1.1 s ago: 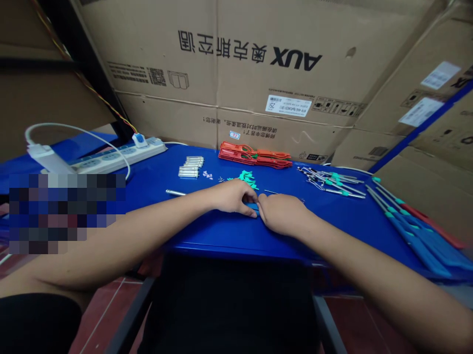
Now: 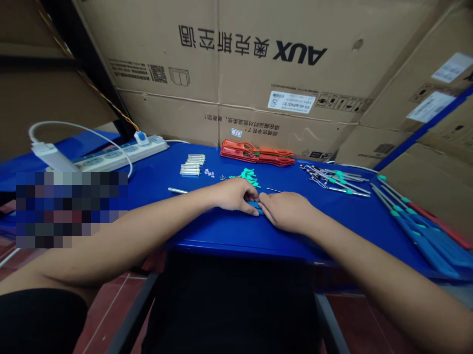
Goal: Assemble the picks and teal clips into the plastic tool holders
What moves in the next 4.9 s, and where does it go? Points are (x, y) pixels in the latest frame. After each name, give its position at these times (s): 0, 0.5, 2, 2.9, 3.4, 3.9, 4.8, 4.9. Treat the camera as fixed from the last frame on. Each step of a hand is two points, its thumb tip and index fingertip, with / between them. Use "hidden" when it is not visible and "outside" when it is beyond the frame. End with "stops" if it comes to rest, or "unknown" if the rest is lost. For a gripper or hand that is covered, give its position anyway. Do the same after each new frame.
right hand: (261, 206)/(265, 206) (270, 207)/(263, 204) (261, 209)/(262, 209) (269, 212)/(267, 215) (270, 213)/(267, 216) (266, 204)/(261, 205) (267, 214)/(260, 214) (272, 209)/(263, 207)

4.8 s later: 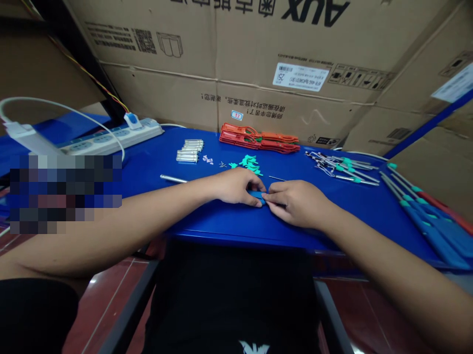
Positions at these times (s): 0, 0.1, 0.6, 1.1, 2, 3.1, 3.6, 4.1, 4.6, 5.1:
small screwdriver with red and clear handle: (279, 179) (279, 179) (296, 176) (279, 177) (271, 180) (273, 173) (273, 177) stops
left hand: (260, 207)/(264, 195) (260, 206)/(265, 195) (260, 206)/(264, 194) (260, 206)/(265, 196) (260, 205)/(263, 194) (270, 190)/(270, 196) (270, 194)/(270, 199) (269, 195)/(270, 200) (271, 196)/(270, 199) (268, 206)/(272, 197)
right hand: (270, 203)/(262, 203) (275, 198)/(265, 196) (302, 179)/(297, 179) (292, 172)/(280, 179) (266, 175)/(286, 173) (273, 164)/(287, 166) (270, 167)/(292, 170) (270, 162)/(288, 167) (271, 164)/(289, 168) (273, 171)/(283, 170)

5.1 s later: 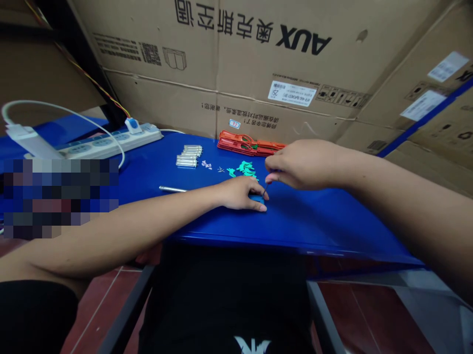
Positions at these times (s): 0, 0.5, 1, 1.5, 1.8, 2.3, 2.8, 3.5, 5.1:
blue long-neck lighter: (256, 200) (256, 198) (256, 199) (259, 199) (235, 199) (238, 203) (280, 186) (336, 186) (395, 230)
small screwdriver with red and clear handle: (269, 182) (271, 175) (272, 176) (279, 176) (295, 181) (292, 187) stops
left hand: (264, 209)/(267, 201) (261, 212)/(266, 198) (261, 211)/(266, 197) (262, 203)/(268, 189) (242, 186)/(240, 183) (223, 204)/(221, 195) (83, 50)/(149, 78) (117, 62)/(156, 88) (199, 104)/(204, 113)
right hand: (270, 177)/(278, 176) (273, 181)/(276, 179) (275, 183)/(274, 181) (282, 178)/(284, 176) (297, 179)/(298, 180) (242, 217)/(240, 197) (285, 202)/(275, 197) (332, 203)/(324, 197) (371, 209)/(397, 208)

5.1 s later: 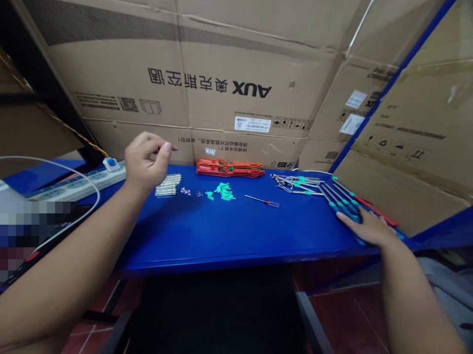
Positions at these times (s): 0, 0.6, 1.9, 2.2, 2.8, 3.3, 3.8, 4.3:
red plastic handle shell: hidden hidden (234, 183) (227, 224) (230, 232) stops
metal tube with teal collar and wires: hidden hidden hidden (285, 183) (266, 181) (260, 206) (271, 239) (257, 239)
left hand: (170, 146)/(176, 152) (173, 141)/(181, 147) (215, 192)/(217, 193) (211, 227)/(215, 229) (232, 200)/(234, 186) (228, 215)/(235, 213) (232, 229)/(239, 228) (234, 227)/(240, 227)
right hand: (337, 211)/(358, 206) (321, 198)/(330, 184) (288, 181)/(285, 182) (284, 191)/(286, 191) (268, 188)/(268, 188) (265, 210)/(263, 209) (265, 244)/(263, 243) (250, 226)/(243, 220)

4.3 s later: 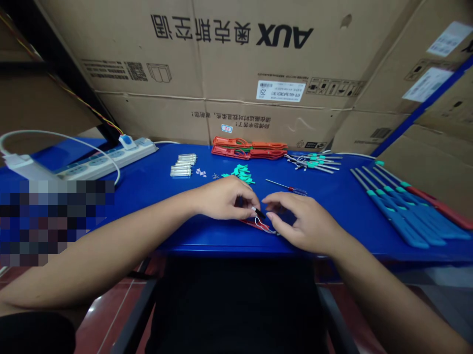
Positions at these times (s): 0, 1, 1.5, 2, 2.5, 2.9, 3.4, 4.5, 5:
red plastic handle shell: (251, 221) (251, 221) (251, 221) (239, 211) (233, 217) (225, 217) (222, 218) (228, 222) (235, 219)
metal tube with teal collar and wires: (281, 232) (288, 229) (283, 228) (283, 227) (282, 226) (262, 219) (250, 217) (262, 226) (268, 225)
left hand: (254, 215)/(261, 216) (252, 215)/(255, 213) (253, 213)/(256, 212) (251, 217)/(256, 211) (231, 226)/(237, 214) (231, 225)/(236, 212) (228, 226)/(231, 213) (229, 224)/(242, 219) (228, 225)/(243, 220)
right hand: (273, 216)/(265, 208) (285, 233)/(284, 232) (278, 238)/(272, 231) (264, 221)/(255, 214) (265, 225)/(253, 222) (246, 220)/(235, 220) (241, 216)/(229, 215) (249, 228)/(247, 224) (258, 229)/(257, 227)

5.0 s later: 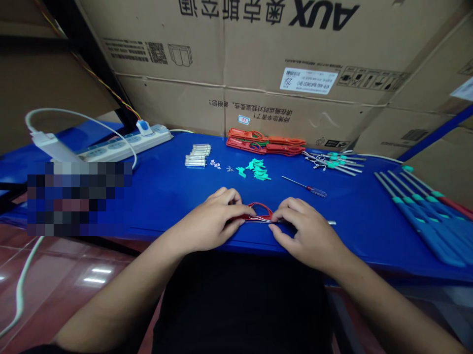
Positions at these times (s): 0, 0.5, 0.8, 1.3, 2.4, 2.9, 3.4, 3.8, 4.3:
right hand: (273, 226)/(272, 225) (266, 222)/(266, 224) (268, 221)/(267, 226) (268, 222)/(266, 227) (269, 223)/(262, 223) (274, 222)/(266, 221) (272, 223)/(264, 220) (272, 223)/(265, 224) (272, 223)/(267, 226)

